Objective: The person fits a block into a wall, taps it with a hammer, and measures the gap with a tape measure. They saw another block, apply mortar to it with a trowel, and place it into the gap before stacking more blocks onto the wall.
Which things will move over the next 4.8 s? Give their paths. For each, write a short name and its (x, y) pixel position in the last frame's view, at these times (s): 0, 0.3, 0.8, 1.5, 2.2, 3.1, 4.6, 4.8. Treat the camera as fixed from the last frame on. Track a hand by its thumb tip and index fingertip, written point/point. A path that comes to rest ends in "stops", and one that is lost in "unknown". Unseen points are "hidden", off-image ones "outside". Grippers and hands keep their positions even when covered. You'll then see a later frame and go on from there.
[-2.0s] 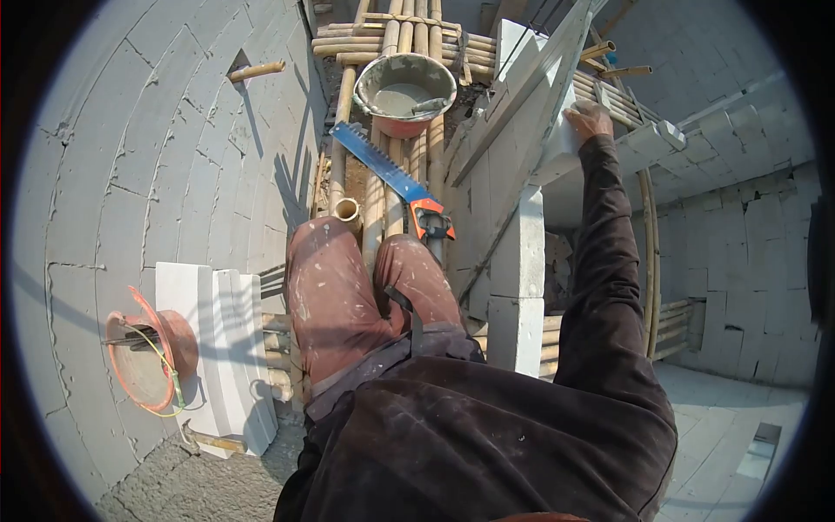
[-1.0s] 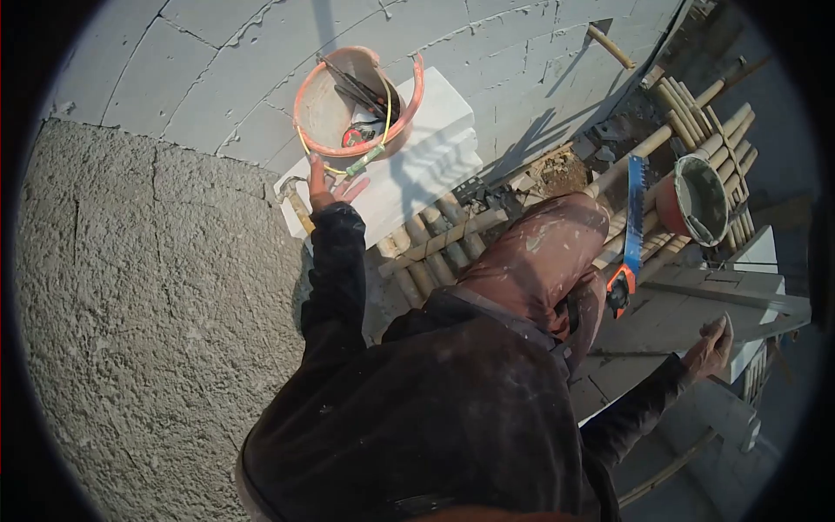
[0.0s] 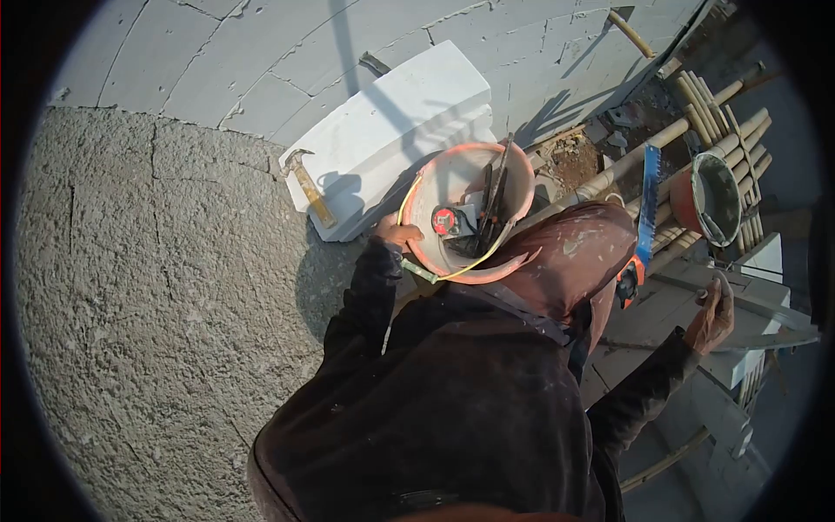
orange tool bucket with yellow wire handle: (467, 213) (437, 219) (419, 217) (431, 232) stops
claw hammer with wooden handle: (308, 185) (308, 185) (308, 185) (308, 185) (304, 178) (381, 245) (409, 226) (409, 226)
left hand: (414, 232)/(414, 222) (396, 234)/(396, 234) (389, 221)/(384, 197) (392, 214)/(382, 201) (329, 189)/(302, 185) (375, 264)/(380, 244) (327, 185)/(315, 201) (339, 195)/(326, 206)
right hand: (718, 277)/(718, 269) (701, 274)/(701, 266) (617, 277)/(622, 271) (628, 307)/(636, 299) (620, 296)/(626, 286) (624, 286)/(630, 276) (629, 278)/(636, 270) (629, 269)/(635, 260)

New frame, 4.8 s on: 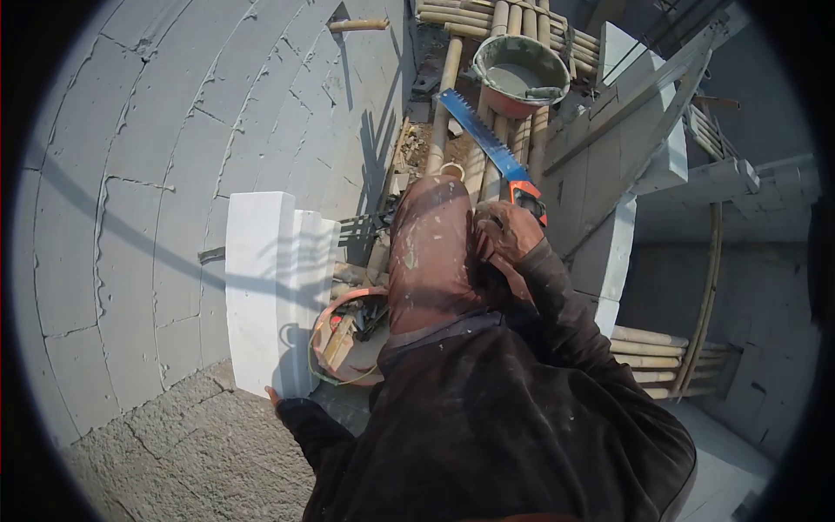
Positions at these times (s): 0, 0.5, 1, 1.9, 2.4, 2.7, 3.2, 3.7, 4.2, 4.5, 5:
white aerated concrete block: (258, 294) (256, 293) (261, 290) (266, 295) (255, 301) (243, 295) (203, 214) (298, 103) (355, 96) (369, 82) (356, 92)
left hand: (276, 366)/(278, 379) (268, 358)/(267, 372) (274, 363)/(275, 378) (267, 372)/(264, 385) (249, 381)/(245, 393) (217, 391)/(209, 398) (138, 344)/(98, 353) (194, 70)/(155, 26) (349, 31)/outside (368, 1)/outside (325, 14)/outside
right hand: (489, 220)/(488, 207) (496, 214)/(493, 204) (270, 200)/(282, 173) (298, 230)/(306, 196) (292, 223)/(313, 187) (299, 201)/(331, 194) (359, 111)/(361, 133) (466, 138)/(451, 156) (467, 169)/(445, 188) (463, 180)/(447, 200) (541, 79)/(543, 79)

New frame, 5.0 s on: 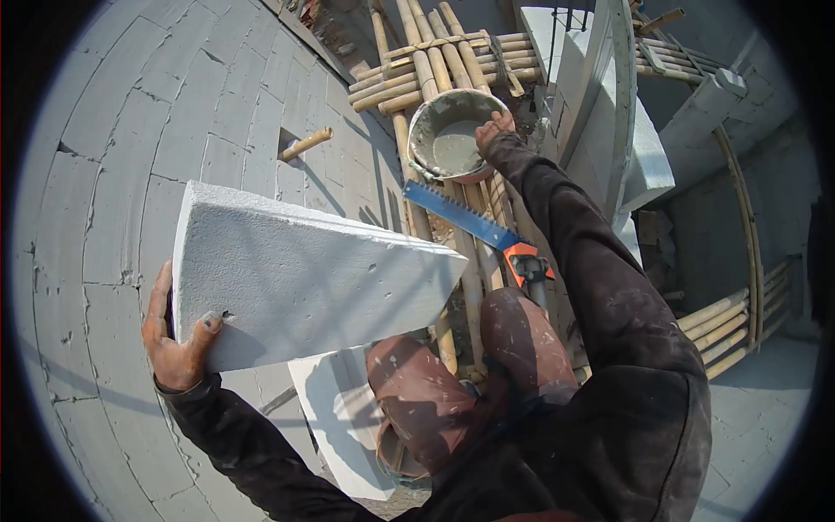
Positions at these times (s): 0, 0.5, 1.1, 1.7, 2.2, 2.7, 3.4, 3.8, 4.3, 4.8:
white aerated concrete block: (307, 277) (299, 286) (299, 280) (271, 291) (303, 285) (309, 286) (310, 287) (314, 288) (318, 299) (317, 300)
mortar trowel: (484, 136) (465, 129) (443, 137) (326, 234) (398, 238) (472, 150) (463, 145) (455, 177) (466, 253) (492, 236)
left hand: (216, 315)/(169, 258) (209, 330)/(168, 273) (209, 315)/(170, 265) (211, 316)/(171, 264) (208, 310)/(170, 264) (205, 313)/(169, 265) (201, 318)/(169, 275) (199, 309)/(171, 271) (198, 313)/(172, 282) (194, 332)/(170, 289)
right hand: (481, 133)/(484, 131) (473, 124)/(475, 129) (478, 168)/(483, 151) (395, 285)/(387, 251) (435, 298)/(434, 271) (500, 180)/(499, 162) (494, 154)/(494, 151) (481, 214)/(481, 198) (488, 290)/(490, 271) (526, 279)/(523, 258)

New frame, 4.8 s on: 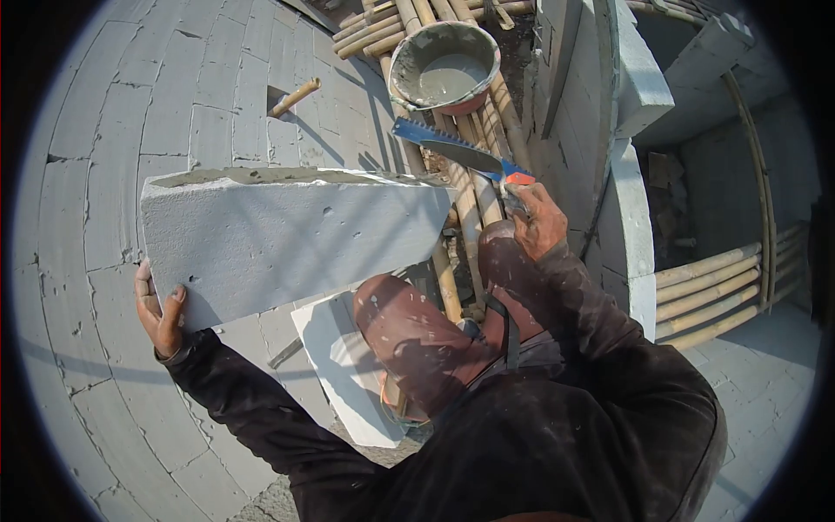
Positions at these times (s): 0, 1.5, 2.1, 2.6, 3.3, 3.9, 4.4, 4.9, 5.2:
white aerated concrete block: (294, 241) (228, 264) (233, 236) (241, 229) (246, 227) (258, 200) (249, 198) (479, 340) (696, 384)
mortar trowel: (472, 161) (122, 244) (427, 38) (466, 79) (504, 70) stops
left hand: (175, 288)/(155, 253) (183, 282)/(157, 270) (176, 258)/(155, 266) (190, 237)/(161, 270) (179, 225)/(163, 276) (369, 286)/(254, 294) (367, 350)/(314, 354) (400, 292)/(353, 273) (415, 266)/(370, 244)
right hand: (515, 206)/(509, 183) (112, 170)/(96, 199) (477, 59)/(467, 38) (476, 77)/(479, 77) (363, 249)/(330, 208) (350, 242)/(364, 179) (280, 218)/(282, 129) (513, 392)/(549, 125) unknown

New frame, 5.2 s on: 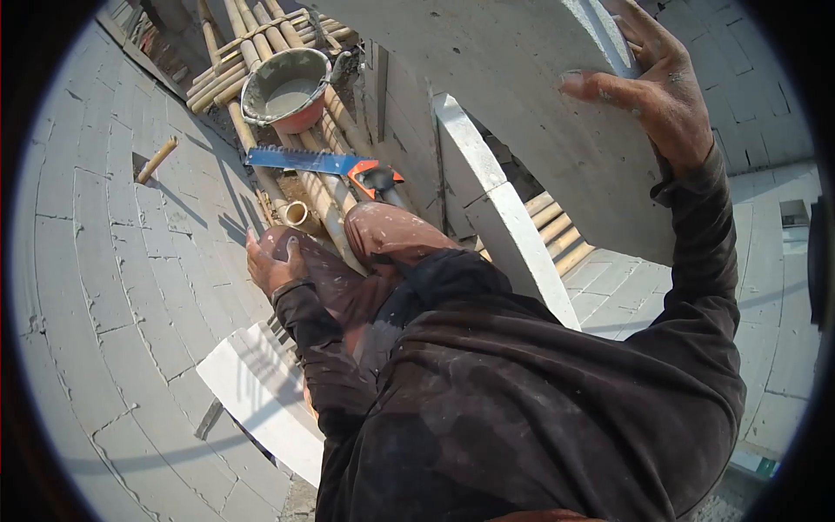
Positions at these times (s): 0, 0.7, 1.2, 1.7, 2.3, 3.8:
white aerated concrete block: (541, 111) (534, 149) (511, 147) (507, 143) (500, 142) (515, 145)
left hand: (292, 238)/(248, 227) (292, 230)/(252, 212) (297, 223)/(257, 205) (356, 136)/(342, 108) (462, 62)/(451, 31) (448, 59)/(454, 34)
right hand: (583, 102)/(583, 9) (553, 164)/(565, 109) (526, 165)/(539, 119) (517, 167)/(533, 126) (516, 165)/(534, 123) (556, 246)/(580, 181)

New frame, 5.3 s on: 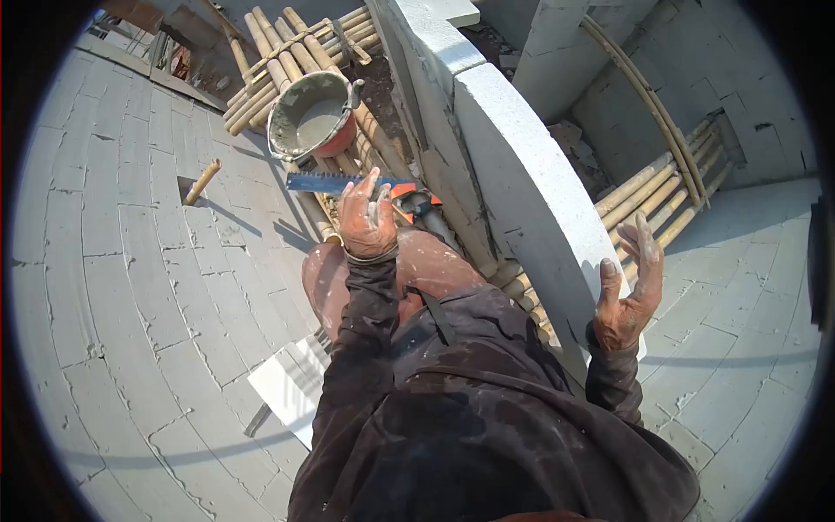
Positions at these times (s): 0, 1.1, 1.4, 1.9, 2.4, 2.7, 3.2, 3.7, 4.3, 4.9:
claw hammer with wooden handle: hidden (370, 404) (395, 390) (283, 399) (439, 34) (482, 28) (484, 48) (482, 50) (497, 17) outside
left hand: (378, 196)/(369, 171) (374, 412)/(367, 412) (412, 401)/(406, 406) (324, 379)/(312, 383) (442, 178)/(413, 133) (474, 102)/(447, 76) (479, 100)/(448, 77) (491, 97)/(445, 75) (508, 112)/(464, 60) (510, 114)/(462, 60)
right hand: (600, 260)/(630, 221) (397, 274)/(379, 258) (360, 319)/(350, 308) (312, 411)/(298, 382) (462, 84)/(469, 52) (508, 62)/(505, 27) (519, 76)/(500, 34) (515, 84)/(501, 40) (507, 34)/(504, 21) (466, 5)/outside

